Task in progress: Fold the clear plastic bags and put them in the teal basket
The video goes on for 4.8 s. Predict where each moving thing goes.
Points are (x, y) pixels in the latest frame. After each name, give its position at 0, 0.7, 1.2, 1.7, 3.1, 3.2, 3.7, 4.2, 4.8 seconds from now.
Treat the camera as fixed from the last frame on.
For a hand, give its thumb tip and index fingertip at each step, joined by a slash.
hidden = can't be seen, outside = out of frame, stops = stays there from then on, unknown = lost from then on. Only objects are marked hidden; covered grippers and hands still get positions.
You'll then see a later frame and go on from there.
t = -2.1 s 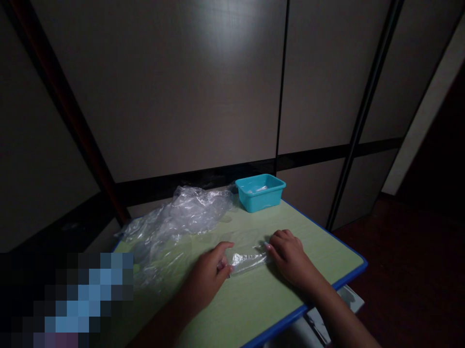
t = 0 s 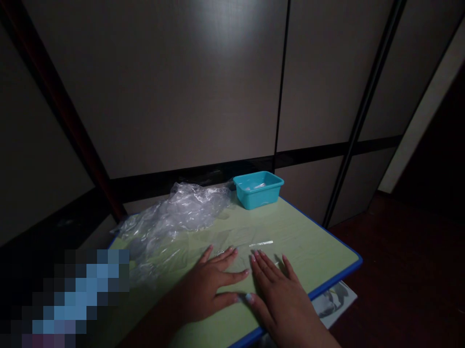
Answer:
clear plastic bag: (243, 255) (241, 254) (237, 254) (236, 255) (222, 263) (225, 261) (228, 260) stops
left hand: (238, 301)/(250, 274) (225, 270)/(233, 243) (216, 255)/(219, 232) (221, 269)/(227, 240) (201, 236)/(203, 226) (206, 241)/(209, 232) (211, 252)/(214, 239) (218, 263)/(221, 240) (220, 266)/(226, 242)
right hand: (247, 298)/(248, 259) (264, 293)/(265, 256) (233, 307)/(232, 264) (234, 316)/(237, 266) (230, 232)/(225, 223) (237, 224)/(236, 223) (243, 226)/(246, 225) (243, 227)/(248, 227) (242, 227)/(248, 229)

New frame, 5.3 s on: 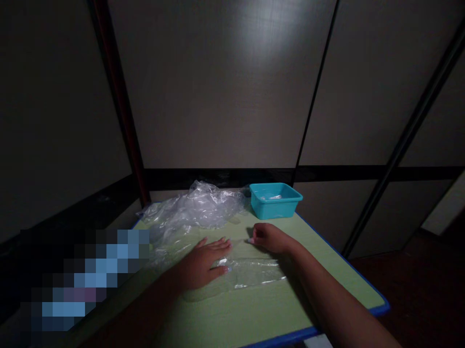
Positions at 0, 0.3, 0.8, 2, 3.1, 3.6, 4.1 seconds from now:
right hand: (251, 241)/(256, 241) (250, 242)/(254, 242) (250, 240)/(253, 241) (244, 234)/(244, 236) (242, 249)/(243, 249) (244, 252)/(243, 253) (248, 259)/(246, 262)

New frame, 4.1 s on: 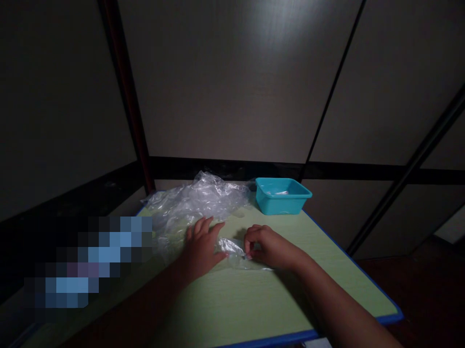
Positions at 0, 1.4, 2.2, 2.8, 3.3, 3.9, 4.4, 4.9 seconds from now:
clear plastic bag: (235, 255) (231, 257) (234, 261) (236, 265) (238, 267) (239, 268) (244, 261) (251, 262)
left hand: (223, 252)/(223, 224) (222, 250)/(228, 227) (229, 265)/(237, 256) (232, 272)/(240, 262) (234, 269)/(238, 267) (237, 266)/(238, 261) (234, 267)/(234, 261) (234, 267)/(238, 259)
right hand: (251, 255)/(249, 257) (243, 276)/(246, 266) (247, 272)/(245, 269) (251, 271)/(247, 273) (251, 274)/(248, 273) (251, 278)/(248, 275) (277, 280)/(269, 274) (301, 310)/(286, 286)

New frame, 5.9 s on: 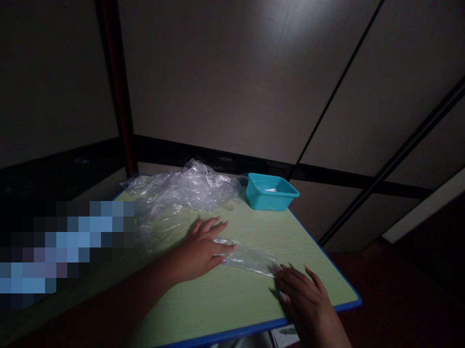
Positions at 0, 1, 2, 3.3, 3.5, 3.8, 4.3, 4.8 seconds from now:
left hand: (222, 259)/(236, 248) (221, 258)/(235, 246) (220, 258)/(236, 246) (213, 252)/(227, 241) (215, 254)/(229, 242) (215, 255)/(230, 243) (215, 255)/(228, 241) (211, 246)/(224, 235)
right hand: (283, 295)/(273, 278) (286, 303)/(272, 283) (284, 302)/(270, 281) (279, 302)/(271, 273) (275, 297)/(272, 261) (265, 285)/(254, 261) (264, 314)/(256, 277) (262, 324)/(257, 276)

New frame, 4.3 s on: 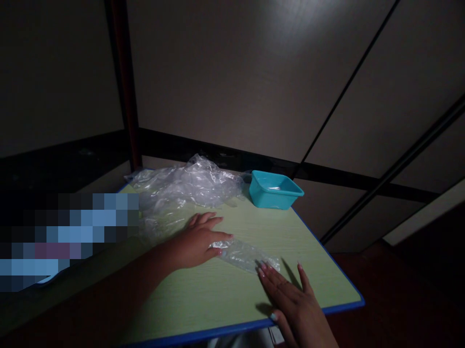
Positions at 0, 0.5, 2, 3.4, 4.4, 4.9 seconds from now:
clear plastic bag: (240, 254) (240, 253) (227, 243) (241, 252) (241, 260) (243, 260)
left hand: (219, 251)/(232, 238) (216, 242)/(228, 231) (242, 285)/(257, 252) (247, 304)/(256, 264) (228, 255)/(239, 240) (232, 248)/(232, 247)
right hand: (268, 311)/(261, 274) (266, 320)/(262, 273) (241, 263)/(251, 240) (272, 261)/(278, 238) (264, 265)/(259, 238) (264, 264)/(260, 238)

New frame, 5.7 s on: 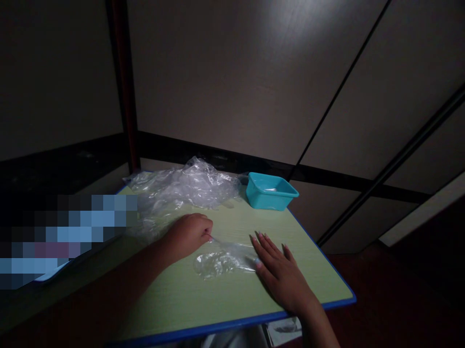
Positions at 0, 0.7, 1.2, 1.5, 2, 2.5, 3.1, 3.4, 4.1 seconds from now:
clear plastic bag: (233, 258) (233, 258) (234, 258) (233, 257) (234, 256) (234, 254) (228, 258) (245, 260) (245, 263)
left hand: (207, 235)/(206, 239) (215, 225)/(216, 227) (221, 247)/(217, 244) (217, 238)/(218, 238) (202, 222)/(205, 223) (292, 297)/(281, 250) (278, 281)/(260, 247) (242, 271)/(233, 239) (235, 266)/(226, 238)

